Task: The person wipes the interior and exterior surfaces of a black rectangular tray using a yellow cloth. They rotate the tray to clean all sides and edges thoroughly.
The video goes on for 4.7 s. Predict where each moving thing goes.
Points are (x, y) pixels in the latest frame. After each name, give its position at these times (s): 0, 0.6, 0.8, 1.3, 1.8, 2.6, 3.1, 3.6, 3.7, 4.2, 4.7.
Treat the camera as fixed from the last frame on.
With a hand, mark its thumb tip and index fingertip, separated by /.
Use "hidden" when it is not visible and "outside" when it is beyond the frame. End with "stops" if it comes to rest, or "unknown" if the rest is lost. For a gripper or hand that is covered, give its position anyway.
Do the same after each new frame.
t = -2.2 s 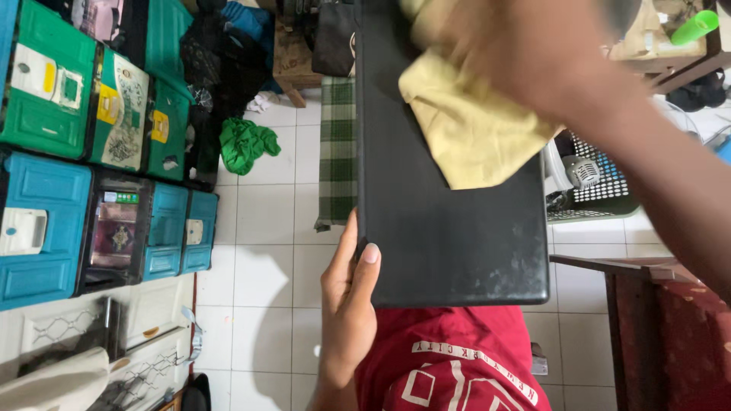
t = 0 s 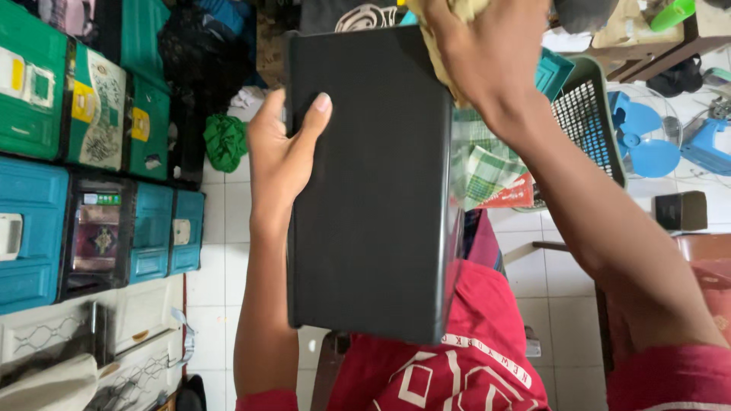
black rectangular plastic tray: (371, 183) (415, 192) (370, 138) (426, 161) (419, 155) (437, 146) (409, 168) (438, 152) (443, 158) (426, 153) (419, 157)
yellow cloth: hidden (663, 113) (569, 124) (481, 295) (386, 166) (325, 288) (343, 295) (360, 301) (362, 330) (371, 304) (450, 220)
left hand: (328, 99)/(322, 101) (370, 245)/(315, 208) (363, 253)/(347, 252) (393, 325)/(378, 300) (306, 307)/(304, 275) (266, 288)/(295, 256) (256, 277)/(303, 260) (254, 259)/(308, 266) (259, 247)/(313, 258) (248, 231)/(296, 261) (296, 245)/(320, 272)

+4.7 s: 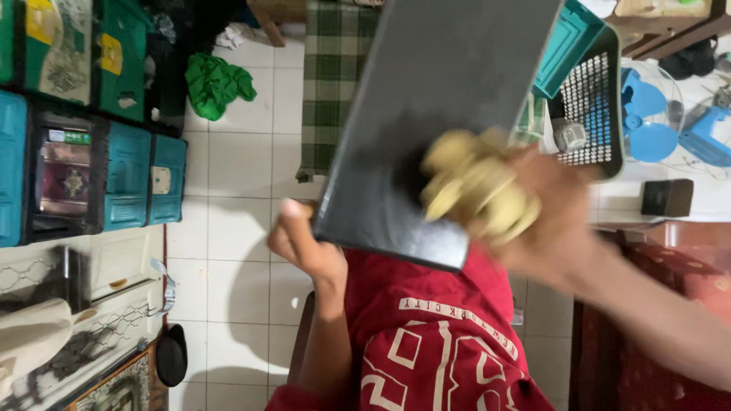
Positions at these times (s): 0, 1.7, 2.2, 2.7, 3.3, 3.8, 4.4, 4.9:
black rectangular plastic tray: (440, 114) (413, 115) (419, 134) (458, 127) (463, 126) (471, 121) (466, 121) (450, 116)
yellow cloth: (477, 185) (431, 44) (439, 35) (451, 23) (489, 41) (551, 97) (627, 165) (550, 55)
left hand: (296, 205)/(319, 236) (336, 202)/(326, 176) (310, 204)/(312, 180) (326, 109)/(320, 94) (415, 49)/(387, 72) (429, 42)/(381, 67) (436, 51)/(369, 78) (420, 42)/(362, 72)
right hand: (445, 210)/(456, 166) (418, 57)/(449, 13) unknown

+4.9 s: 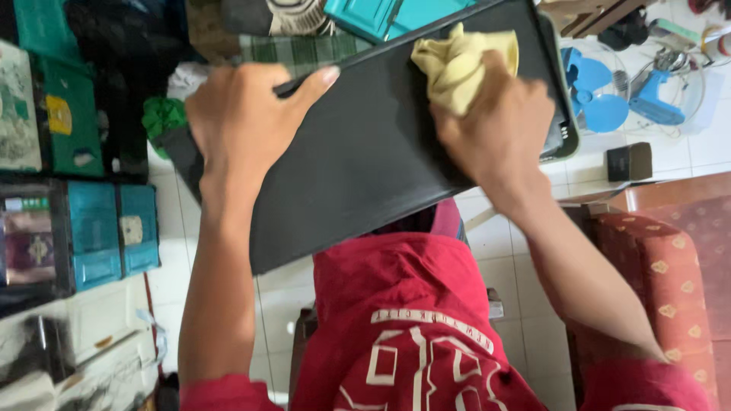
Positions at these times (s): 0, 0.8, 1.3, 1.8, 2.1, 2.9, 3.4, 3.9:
black rectangular plastic tray: (377, 137) (392, 144) (382, 145) (389, 140) (402, 138) (403, 134) (416, 131) (410, 130)
yellow cloth: (463, 66) (531, 174) (505, 44) (490, 25) (499, 126) (613, 198) (463, 211) (534, 168)
left hand: (331, 74)/(285, 107) (350, 82)/(299, 106) (339, 81)/(296, 102) (338, 77)/(297, 113) (348, 76)/(297, 109) (353, 73)/(296, 116) (339, 76)/(287, 113) (334, 70)/(285, 110)
right hand: (442, 102)/(488, 60) (512, 196)/(536, 179) (511, 54)/(535, 22) (510, 32)/(504, 24) (497, 156)/(515, 132) (584, 195)/(608, 176) (508, 204)/(464, 193) (505, 186)/(519, 166)

